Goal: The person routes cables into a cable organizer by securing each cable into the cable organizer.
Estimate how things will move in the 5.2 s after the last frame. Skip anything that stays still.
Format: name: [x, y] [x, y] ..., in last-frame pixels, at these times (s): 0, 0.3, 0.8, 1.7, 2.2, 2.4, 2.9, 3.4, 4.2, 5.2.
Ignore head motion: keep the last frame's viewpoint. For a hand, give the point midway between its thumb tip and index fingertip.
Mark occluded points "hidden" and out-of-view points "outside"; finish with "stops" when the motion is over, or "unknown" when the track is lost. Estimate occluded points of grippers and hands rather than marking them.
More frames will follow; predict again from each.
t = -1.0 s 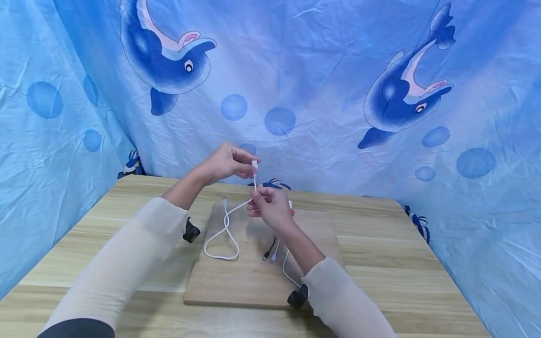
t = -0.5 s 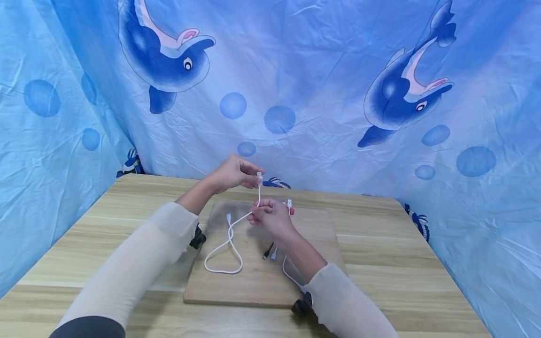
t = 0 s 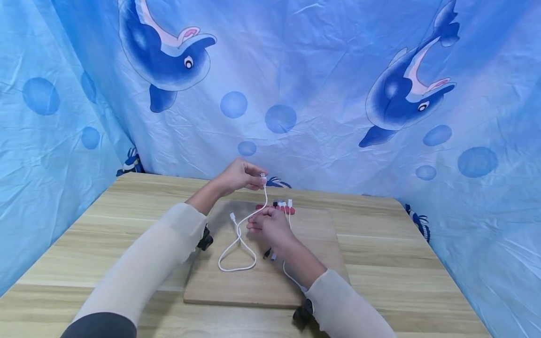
white USB cable: [239, 238] [242, 242] [252, 252] [269, 256] stops
left hand: [261, 179] [261, 181] [263, 193] [266, 198] [266, 199] [267, 200] [267, 199] [267, 200] [267, 199] [262, 197]
right hand: [247, 218] [249, 216] [251, 230] [262, 234] stops

